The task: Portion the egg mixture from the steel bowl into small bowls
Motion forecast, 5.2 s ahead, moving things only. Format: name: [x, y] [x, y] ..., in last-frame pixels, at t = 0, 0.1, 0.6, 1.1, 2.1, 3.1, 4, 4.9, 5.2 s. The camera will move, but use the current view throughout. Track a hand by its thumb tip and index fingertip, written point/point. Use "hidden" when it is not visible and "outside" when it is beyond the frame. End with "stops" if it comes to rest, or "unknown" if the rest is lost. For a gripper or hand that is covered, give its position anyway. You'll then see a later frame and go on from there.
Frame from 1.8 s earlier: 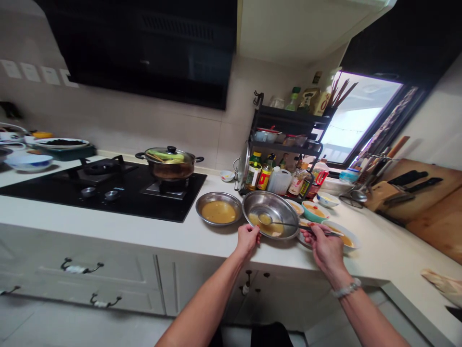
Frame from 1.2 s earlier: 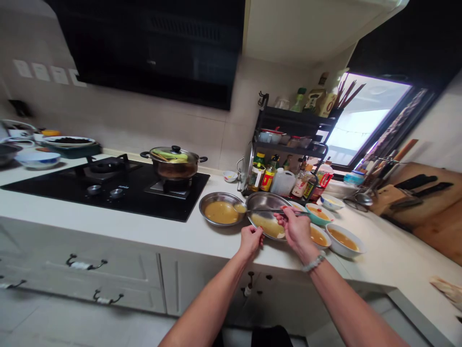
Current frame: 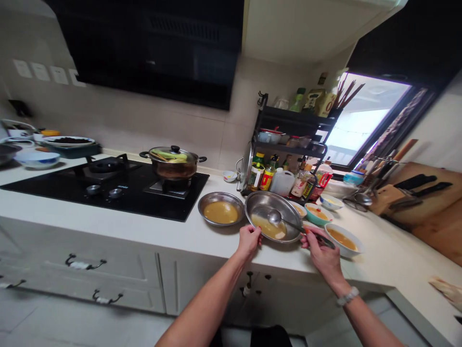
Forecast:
long-handled metal ladle: [298, 227] [299, 234] [298, 233] [282, 215] [290, 221] [301, 234] [258, 209] [302, 232] [294, 237]
right hand: [306, 231]/[305, 229] [307, 236]/[306, 234] [308, 229]/[311, 231] [294, 211]/[297, 213] [299, 224]/[297, 222] [312, 231]/[316, 233] [269, 202]/[270, 205] [311, 236]/[309, 234] [305, 234]/[304, 236]

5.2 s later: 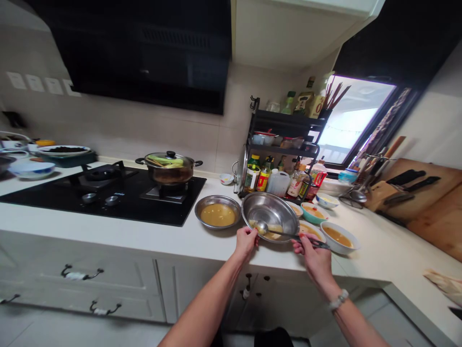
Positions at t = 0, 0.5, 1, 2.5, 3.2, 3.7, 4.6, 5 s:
long-handled metal ladle: [290, 236] [295, 232] [282, 215] [296, 237] [285, 218] [246, 210] [292, 239] [293, 234]
right hand: [300, 233]/[300, 235] [307, 228]/[309, 230] [293, 211]/[296, 212] [308, 232]/[309, 234] [297, 213]/[300, 215] [255, 211]/[253, 210] [302, 235]/[301, 237] [304, 230]/[306, 233]

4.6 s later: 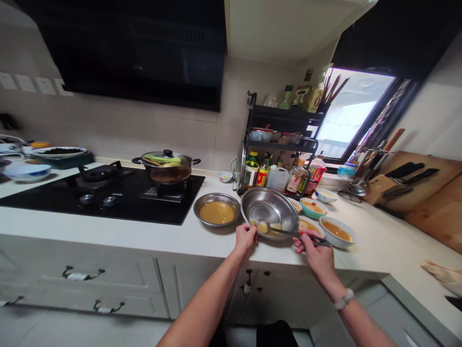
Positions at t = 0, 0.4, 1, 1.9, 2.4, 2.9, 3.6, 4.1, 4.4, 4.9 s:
long-handled metal ladle: [291, 234] [291, 230] [280, 211] [273, 211] [306, 234] [294, 233] [292, 220] [256, 209] [244, 209] [279, 212]
right hand: [301, 231]/[299, 232] [303, 226]/[305, 228] [290, 207]/[294, 209] [282, 215]/[281, 212] [313, 240]/[312, 236] [306, 228]/[308, 230] [303, 216]/[306, 218] [267, 202]/[271, 205] [251, 208]/[251, 208] [291, 213]/[290, 212]

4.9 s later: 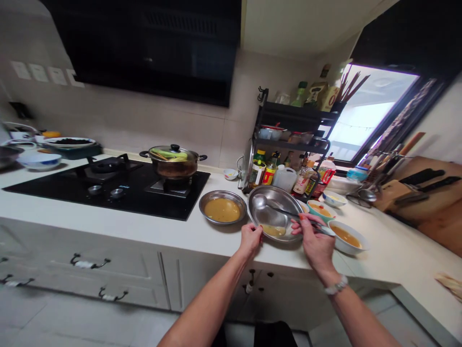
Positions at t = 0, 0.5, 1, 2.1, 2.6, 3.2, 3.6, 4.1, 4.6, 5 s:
long-handled metal ladle: [288, 214] [320, 237] [303, 235] [251, 208] [301, 227] [303, 238] [306, 231] [277, 205] [259, 211] [312, 230]
right hand: [301, 216]/[300, 215] [330, 239]/[329, 238] [318, 231]/[321, 233] [262, 218]/[257, 215] [312, 228]/[311, 227] [316, 235]/[318, 238] [318, 228]/[322, 230] [288, 200]/[291, 203] [270, 223]/[265, 220] [321, 234]/[321, 231]

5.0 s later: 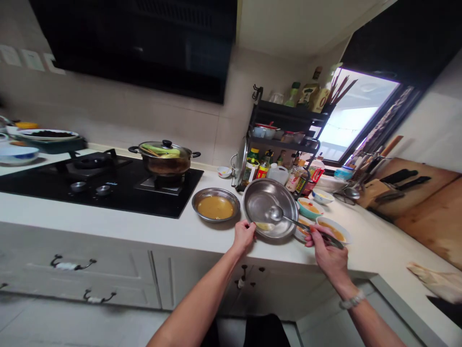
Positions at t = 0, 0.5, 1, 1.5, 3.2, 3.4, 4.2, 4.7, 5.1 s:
long-handled metal ladle: [302, 226] [298, 236] [301, 225] [303, 223] [198, 208] [194, 210] [191, 210] [193, 205] [202, 197]
left hand: [255, 224]/[254, 231] [256, 224]/[255, 230] [256, 222]/[254, 230] [257, 218]/[255, 227] [197, 209]/[200, 209] [191, 209]/[195, 208] [181, 206]/[186, 205] [179, 199]/[186, 198] [183, 190]/[190, 190]
right hand: [310, 229]/[310, 227] [307, 235]/[308, 236] [312, 222]/[315, 224] [316, 221]/[319, 222] [281, 243]/[274, 236] [283, 241]/[276, 237] stops

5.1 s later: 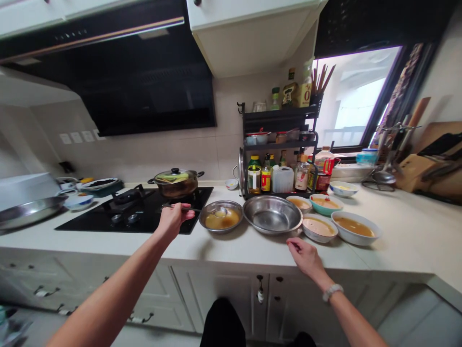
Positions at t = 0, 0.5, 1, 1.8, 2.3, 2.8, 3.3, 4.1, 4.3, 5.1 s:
long-handled metal ladle: [201, 210] [235, 204] [250, 209] [208, 216] [205, 212] [234, 204] [248, 212] [207, 217] [205, 216] [219, 203]
left hand: [184, 206]/[190, 206] [226, 197]/[230, 196] [245, 213]/[251, 211] [198, 214]/[202, 213] [194, 208]/[197, 208] [222, 197]/[226, 198] [245, 214]/[248, 214] [200, 214]/[204, 213] [194, 212]/[197, 211] [208, 198]/[212, 197]
right hand: [290, 243]/[286, 243] [290, 243]/[286, 243] [291, 242]/[286, 243] [291, 242]/[287, 243] [292, 242]/[287, 243] [290, 241]/[288, 237] [292, 240]/[290, 232] [292, 241]/[289, 239] stops

